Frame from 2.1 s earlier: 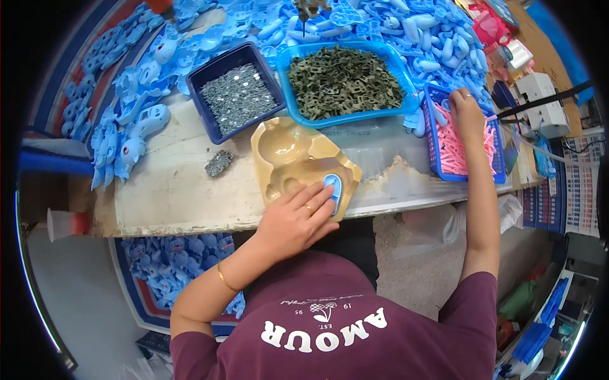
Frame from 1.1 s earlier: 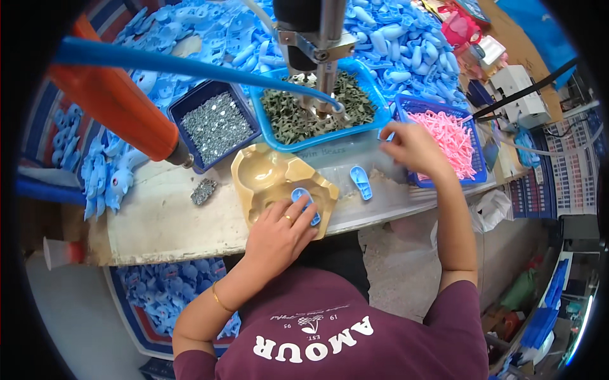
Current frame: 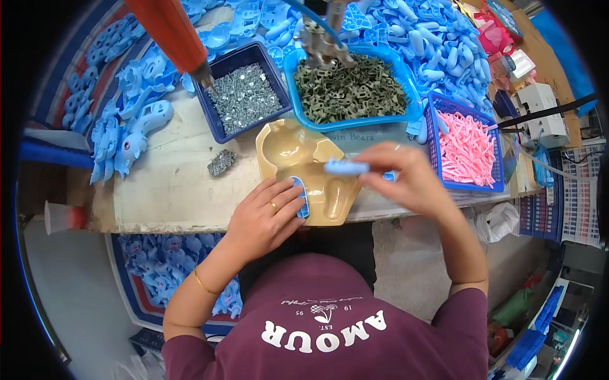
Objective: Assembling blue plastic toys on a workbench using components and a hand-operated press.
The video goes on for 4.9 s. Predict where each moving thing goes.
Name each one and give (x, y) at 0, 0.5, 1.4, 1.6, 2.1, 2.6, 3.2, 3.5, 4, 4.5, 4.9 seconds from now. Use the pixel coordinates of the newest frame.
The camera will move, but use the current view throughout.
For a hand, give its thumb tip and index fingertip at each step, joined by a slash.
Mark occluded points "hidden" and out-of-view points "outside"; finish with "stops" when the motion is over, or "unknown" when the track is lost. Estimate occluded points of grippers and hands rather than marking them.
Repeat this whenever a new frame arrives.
small blue toy leg: (300, 197) (301, 199) (299, 209) stops
small blue toy leg: (346, 168) (337, 196) (335, 205) (334, 202) (334, 211) stops
blue toy body shell: hidden hidden (144, 97) (135, 83) (208, 228) (302, 161) (310, 169) stops
left hand: (298, 220)/(301, 200) (298, 222)/(302, 203) (135, 112)/(131, 100) (105, 119)/(107, 115) (191, 207)/(209, 209) (262, 192)/(257, 163) (316, 208)/(316, 165) stops
right hand: (371, 172)/(362, 154) (348, 217)/(343, 195) (338, 206)/(331, 192) (339, 204)/(332, 191) (253, 262)/(219, 215) (320, 200)/(300, 171) (347, 206)/(338, 163) (346, 203)/(339, 165) (347, 205)/(338, 165) (347, 201)/(341, 169) (391, 87)/(393, 77)

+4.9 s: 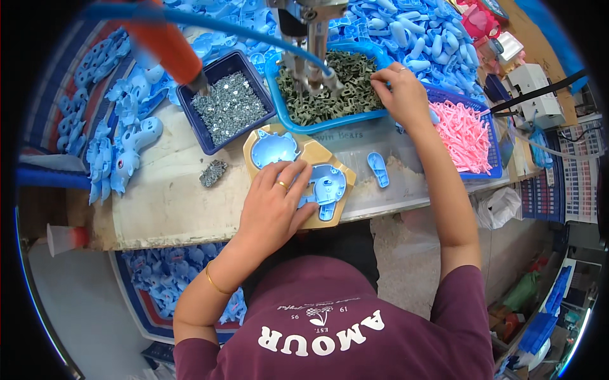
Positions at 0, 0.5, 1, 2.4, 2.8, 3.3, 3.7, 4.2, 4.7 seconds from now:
small dark green clip: (375, 80) (320, 168) (304, 178) (307, 193) (287, 185) stops
pink plastic lever: hidden hidden (456, 129) (314, 201) (291, 191) (293, 189) (304, 186) stops
orange electric screwdriver: (164, 43) (164, 43) (164, 43) (164, 43) (164, 43) (164, 43) (164, 43) (164, 43) (191, 11)
left hand: (309, 207)/(308, 170) (324, 180)/(327, 152) (305, 183)/(308, 172) (305, 184)/(309, 189) (251, 166)/(257, 157) (287, 211)/(289, 194) (289, 214)/(291, 196) (290, 216)/(292, 193) (236, 122)/(235, 110)
right hand: (374, 80)/(375, 70) (334, 171)/(330, 162) (453, 131)/(457, 126) (324, 204)/(318, 193) (299, 193)/(301, 186) (303, 190)/(300, 182) (328, 186)/(330, 180) (320, 180)/(321, 173) unknown

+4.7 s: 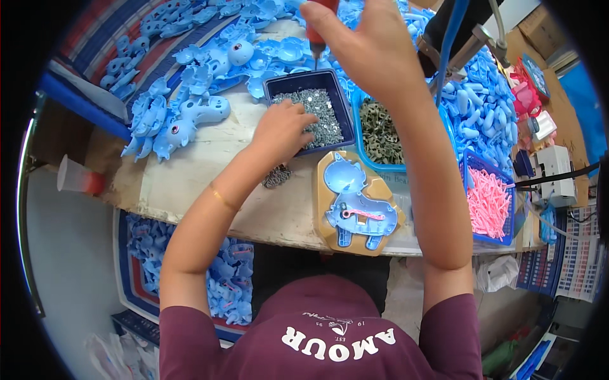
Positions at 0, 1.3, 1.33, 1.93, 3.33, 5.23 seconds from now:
small blue toy leg: (419, 213) (419, 213) (419, 213) (419, 213) (419, 213) (353, 226)
orange electric screwdriver: (321, 19) (431, 115) (433, 116) (446, 159) (240, 62) (240, 62)
black and steel pneumatic screwdriver: (457, 40) (457, 40) (457, 40) (457, 40) (433, 82) (367, 47)
left hand: (308, 136)/(310, 124) (362, 210)/(354, 201) (362, 211)/(355, 202) (363, 229)/(363, 216) (346, 242)/(361, 215) (305, 257)/(318, 235)
right hand: outside (381, 162)/(368, 115) (382, 163)/(368, 116) (400, 179)/(400, 162) outside (350, 217)/(350, 204)

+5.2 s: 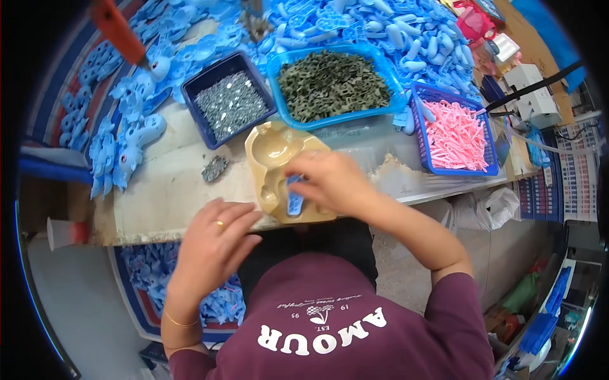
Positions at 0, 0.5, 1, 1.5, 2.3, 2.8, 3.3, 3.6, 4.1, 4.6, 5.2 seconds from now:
small blue toy leg: (295, 195) (288, 191) (288, 193) (288, 188) (290, 208) stops
small blue toy leg: hidden hidden (343, 3) (325, 192) (322, 204) stops
blue toy body shell: hidden hidden hidden hidden (151, 80) (98, 111) (272, 167) (294, 171) (300, 167) stops
left hand: (255, 240)/(256, 215) (297, 229)/(303, 213) (299, 228)/(302, 214) (300, 224)/(307, 208) (179, 87)/(174, 79) (85, 118)/(71, 116) (246, 178)/(229, 140) (263, 181)/(248, 143) (315, 207)/(313, 164) (321, 208)/(317, 166) (316, 209)/(315, 170)
right hand: (294, 188)/(290, 173) (386, 58)/(387, 54) (348, 24)/(338, 12) (333, 177)/(334, 165) (332, 175)/(331, 170) (330, 169)/(327, 164) (304, 206)/(277, 154) (323, 204)/(301, 155) (335, 198)/(324, 162) (334, 198)/(323, 163) (318, 95)/(322, 90)

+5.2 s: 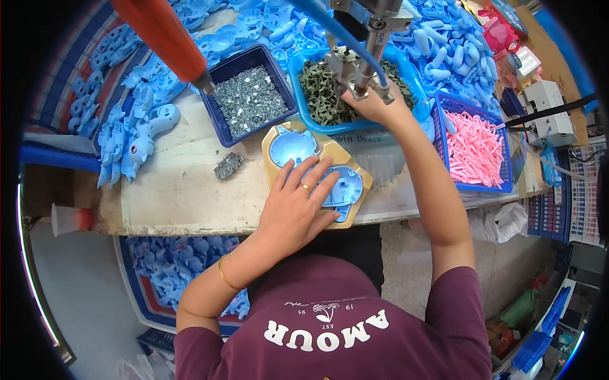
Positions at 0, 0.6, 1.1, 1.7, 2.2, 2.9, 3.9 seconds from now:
small dark green clip: hidden (329, 159) (323, 170) (333, 172) (326, 182) (305, 183) (306, 185)
pink plastic lever: hidden hidden (463, 121) (340, 179) (335, 182) (311, 189) (323, 184)
left hand: (332, 214)/(335, 175) (318, 153)/(328, 150) (315, 161)/(322, 164) (326, 166)/(327, 172) (325, 175)/(323, 179) (269, 150)/(277, 142) (303, 212)/(309, 191)
right hand: (342, 95)/(347, 91) (374, 155)/(370, 144) (463, 125)/(465, 123) (351, 183)/(345, 165) (339, 187)/(344, 174) (321, 192)/(319, 185) (344, 188)/(348, 181)

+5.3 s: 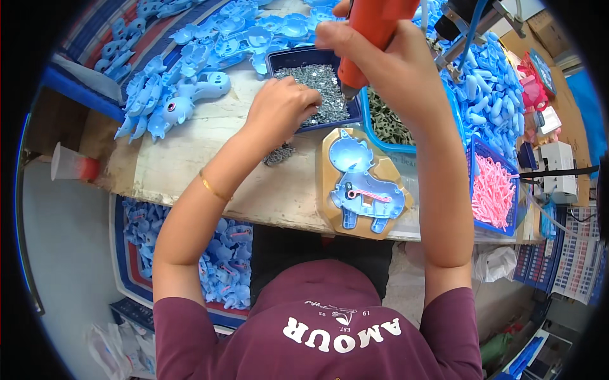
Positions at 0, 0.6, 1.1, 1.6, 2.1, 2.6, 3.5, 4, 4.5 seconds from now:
small blue toy leg: (349, 219) (349, 219) (349, 219) (349, 219) (349, 219) (349, 219) (349, 219) (341, 230) hidden
orange electric screwdriver: (371, 33) (445, 94) (462, 139) (458, 145) (398, 83) stops
black and steel pneumatic screwdriver: (466, 24) (466, 24) (466, 24) (466, 24) (466, 24) (464, 93) (441, 128) (451, 55) (374, 7)
small blue toy leg: (379, 224) (379, 224) (379, 224) (379, 224) (379, 224) (379, 224) (379, 224) (375, 237) hidden
blue toy body shell: (362, 180) (362, 180) (366, 180) (366, 179) (364, 184) (368, 184) (364, 182) (362, 188) (168, 267)
left hand: (312, 110)/(309, 108) (369, 181)/(363, 171) (368, 219)/(375, 192) (365, 215)/(372, 196) (345, 210)/(347, 185) (346, 211)/(348, 177) (346, 213)/(344, 181) (340, 221)/(344, 212) (162, 272)/(152, 247)
right hand: (314, 23)/(328, 22) (383, 113)/(380, 82) (411, 158)/(414, 131) (405, 159)/(415, 141) (548, 134)/(535, 80) outside (422, 113)/(439, 72) (524, 18)/(495, 1) (479, 124)/(475, 113)

